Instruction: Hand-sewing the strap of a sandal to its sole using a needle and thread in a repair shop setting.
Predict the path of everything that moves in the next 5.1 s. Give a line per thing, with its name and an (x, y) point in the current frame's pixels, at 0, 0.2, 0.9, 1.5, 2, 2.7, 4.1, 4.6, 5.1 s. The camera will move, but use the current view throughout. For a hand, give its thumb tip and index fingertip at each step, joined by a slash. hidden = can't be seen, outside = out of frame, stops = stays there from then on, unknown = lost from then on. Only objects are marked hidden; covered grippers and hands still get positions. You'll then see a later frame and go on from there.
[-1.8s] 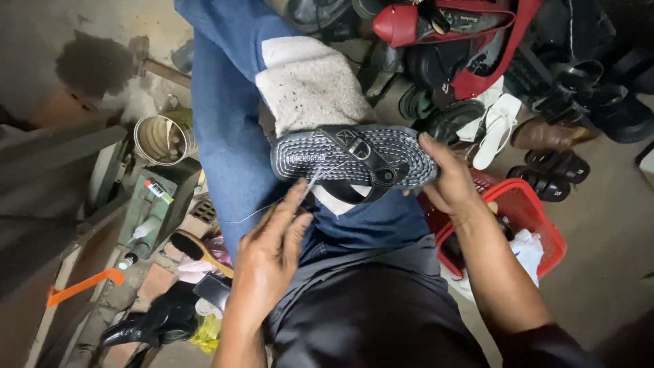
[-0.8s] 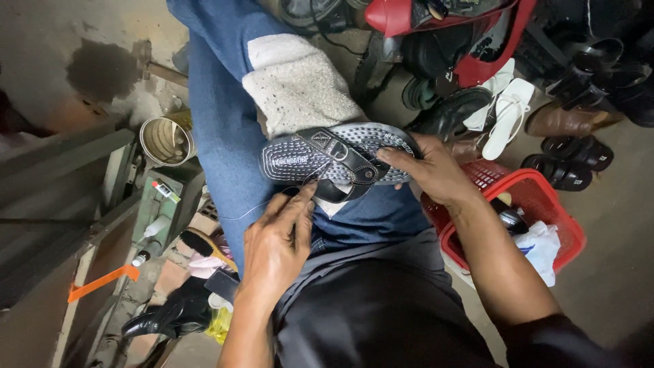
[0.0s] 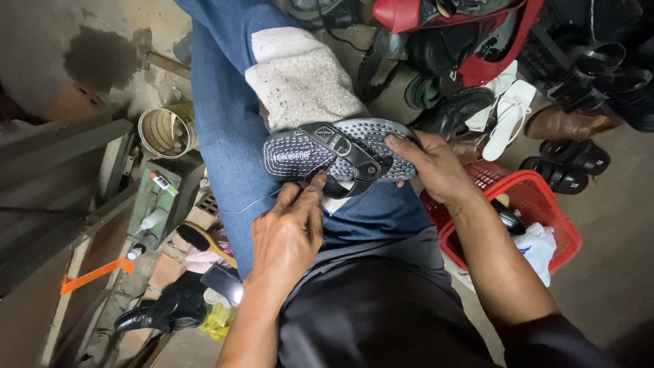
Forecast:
black patterned sandal: (342, 154) (341, 156) (298, 189) (290, 202) (286, 204) (292, 201) (285, 205) (292, 216) (310, 191)
sewing awl needle: (304, 185) (303, 186) hidden hidden hidden hidden (223, 238) (236, 242) (286, 236)
white thread: (250, 205) (250, 205) (250, 205) (452, 205) (414, 166) (299, 184) (250, 213) (260, 203) (247, 207)
left hand: (313, 203)/(328, 179) (312, 207)/(328, 178) (282, 212)/(286, 196) (266, 217)/(270, 204) (261, 207)/(275, 207) (270, 208)/(276, 208) (238, 240)/(226, 248) (254, 224)/(260, 234) (296, 218)/(300, 235)
right hand: (388, 139)/(388, 156) (386, 147)/(383, 155) (320, 237)/(317, 193) (354, 192)/(357, 210) (314, 209)/(315, 208) (310, 194)/(293, 193) (313, 194)/(299, 179) (354, 235)/(342, 243) (330, 206)/(321, 186)

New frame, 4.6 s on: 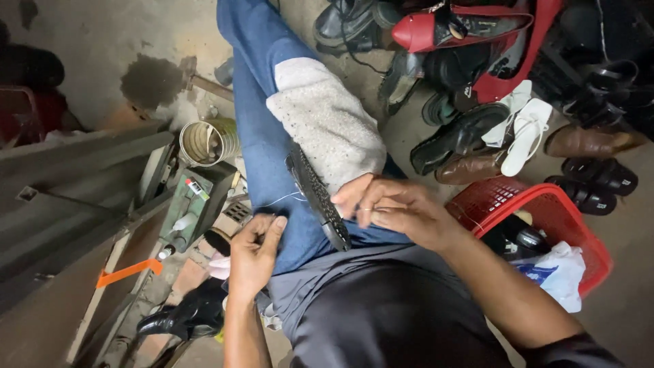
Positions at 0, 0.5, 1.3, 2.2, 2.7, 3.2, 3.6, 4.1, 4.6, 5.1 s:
black patterned sandal: (317, 196) (332, 184) (336, 174) (327, 191) (325, 189) (325, 188) (313, 195) (330, 186) (337, 178) (337, 178)
sewing awl needle: (262, 235) (308, 229) (283, 215) (298, 220) (306, 223) (293, 218) (294, 221) (301, 219) (311, 212) (312, 210)
white thread: (286, 197) (271, 204) (305, 195) (279, 209) (262, 224) (295, 205) (243, 227) stops
left hand: (279, 219)/(283, 230) (318, 212)/(321, 229) (290, 220)/(298, 222) (266, 223)/(263, 204) (311, 218)/(322, 202) (295, 235)/(298, 211) (292, 249)/(297, 221) (309, 234)/(317, 209) (321, 230)/(327, 201) (323, 230)/(331, 201)
right hand: (372, 214)/(361, 223) (350, 197)/(342, 182) (364, 180)/(378, 196) (419, 169)/(407, 177) (350, 242)/(353, 221) (347, 233)/(361, 229) (331, 232)/(342, 234) (369, 208)/(377, 220) (383, 195)/(383, 204) (382, 197)/(380, 202)

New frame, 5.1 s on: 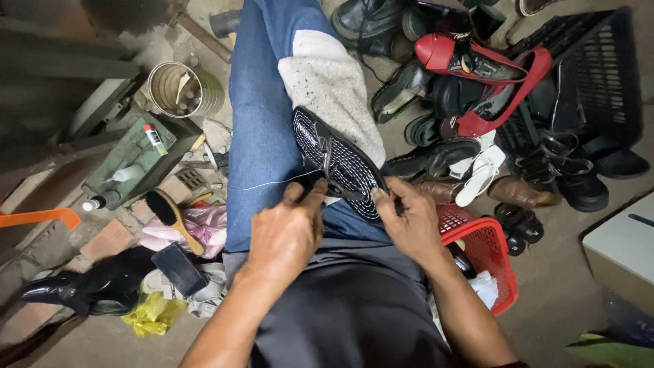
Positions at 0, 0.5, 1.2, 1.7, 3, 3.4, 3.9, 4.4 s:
black patterned sandal: (339, 165) (330, 162) (328, 160) (329, 164) (289, 187) (292, 185) (300, 181) (300, 182)
sewing awl needle: (308, 190) (293, 185) (284, 193) hidden hidden hidden hidden hidden
white thread: (276, 182) (276, 182) (276, 182) hidden (352, 216) (318, 182) (316, 176) (320, 181)
left hand: (315, 214)/(328, 186) (294, 199)/(315, 186) (303, 191)/(321, 185) (300, 187)/(316, 172) (263, 171)/(258, 187) (265, 172)/(258, 192) (272, 187)/(267, 185) (273, 192)/(268, 193)
right hand: (380, 194)/(375, 199) (342, 195)/(341, 178) (338, 196)/(339, 168) (336, 198)/(340, 168) (359, 193)/(347, 191) (331, 180)/(319, 172) (309, 175)/(301, 166) (331, 183)/(316, 175)

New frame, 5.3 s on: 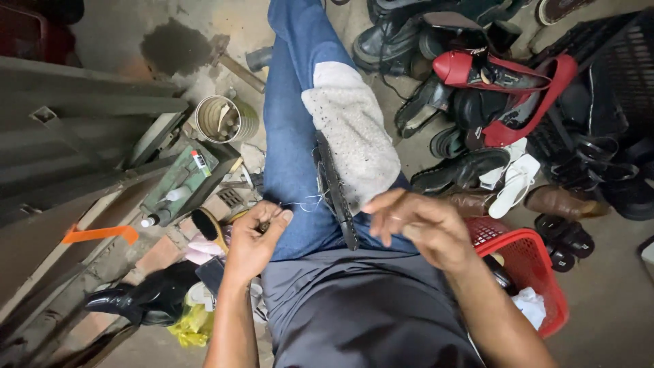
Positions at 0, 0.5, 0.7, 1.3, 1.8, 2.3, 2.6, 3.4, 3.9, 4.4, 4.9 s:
black patterned sandal: (334, 189) (343, 183) (342, 184) (341, 188) (342, 185) (340, 184) (336, 184) (325, 177) (323, 177) (330, 171) (344, 177)
sewing awl needle: (264, 225) (311, 227) (314, 219) (319, 233) (294, 208) (320, 226) (319, 223) hidden hidden (308, 210) (314, 208)
white thread: (305, 203) (316, 204) (328, 204) (322, 206) (322, 200) (312, 202) (308, 201) (290, 196) (284, 200) (277, 197) (271, 210)
left hand: (286, 213)/(283, 221) (320, 221)/(326, 214) (331, 214)/(317, 193) (330, 232)/(321, 253) (312, 195)/(307, 204) (326, 224)/(340, 207) (323, 221)/(333, 201) (319, 203)/(323, 195) (322, 200)/(317, 183) (319, 204)/(328, 197) (198, 247)/(199, 260)
right hand: (405, 231)/(387, 232) (358, 214)/(356, 185) (351, 212)/(356, 201) (352, 220)/(353, 208) (355, 210)/(360, 222) (346, 215)/(359, 232) (342, 217)/(351, 223) (329, 210)/(342, 221) (328, 210)/(341, 224) (342, 203)/(359, 205) (436, 165)/(428, 166)

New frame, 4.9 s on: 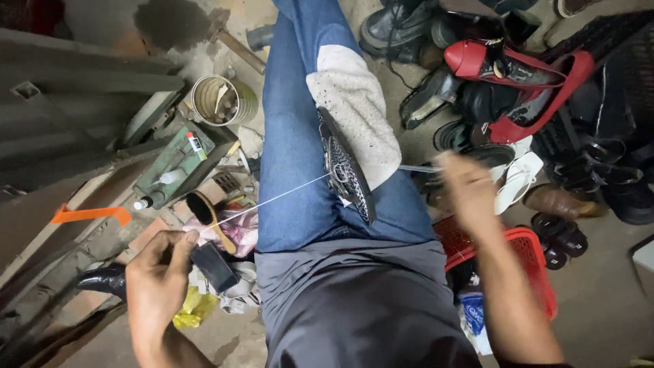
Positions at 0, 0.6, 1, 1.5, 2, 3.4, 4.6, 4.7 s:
black patterned sandal: (344, 167) (348, 164) (349, 161) (353, 160) (356, 157) (360, 152) (350, 156) (349, 158)
sewing awl needle: (313, 200) (321, 198) (333, 201) (338, 203) hidden (332, 185) (327, 177) (329, 175)
white thread: (268, 201) (275, 193) (279, 190) (279, 190) (279, 190) (279, 190) (279, 190) (286, 187)
left hand: (191, 235)/(192, 248) (324, 198)/(329, 189) (336, 199)/(353, 178) (342, 200)/(357, 179) (332, 196)/(339, 170) (331, 205)/(344, 183) (332, 187)/(347, 176) (331, 182)/(344, 177)
right hand: (442, 159)/(432, 160) (367, 166)/(363, 163) (368, 205)/(370, 155) (379, 187)/(386, 202) (369, 184)/(375, 185) (386, 180)/(385, 186) (361, 185)/(363, 180) (359, 191)/(365, 184)

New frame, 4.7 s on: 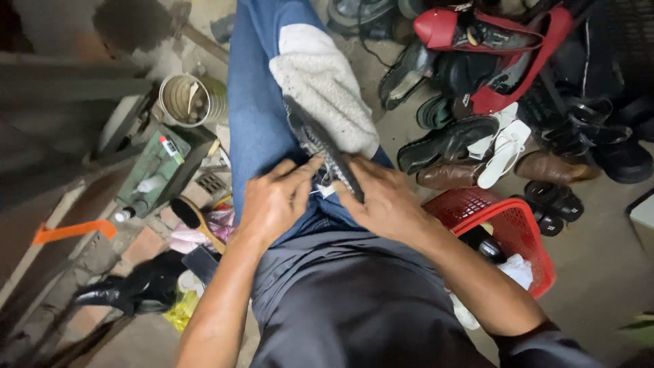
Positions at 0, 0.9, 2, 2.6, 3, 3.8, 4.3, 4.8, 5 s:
black patterned sandal: (322, 149) (292, 169) (286, 173) (306, 170) (315, 157) (317, 144) (311, 149) stops
sewing awl needle: (304, 169) hidden (220, 222) (251, 215) (281, 210) (293, 192) (177, 244) (279, 184) (289, 201)
white thread: (254, 186) (305, 156) (248, 200) (290, 193) (309, 188) (310, 173) (253, 192) (294, 164) (255, 187)
left hand: (306, 175)/(319, 169) (276, 179)/(285, 181) (238, 218)/(219, 231) (276, 200)/(280, 197) (302, 199)/(305, 214) (306, 185)/(309, 180) (184, 247)/(190, 236) (294, 191)/(286, 173) (301, 194)/(310, 178)
right hand: (333, 182)/(339, 175) (321, 141)/(327, 146) (326, 171)/(314, 157) (308, 230)/(306, 173) (328, 200)/(331, 165) (329, 179)/(335, 159) (399, 141)/(398, 141) (331, 152)/(324, 143) (340, 150)/(345, 179)

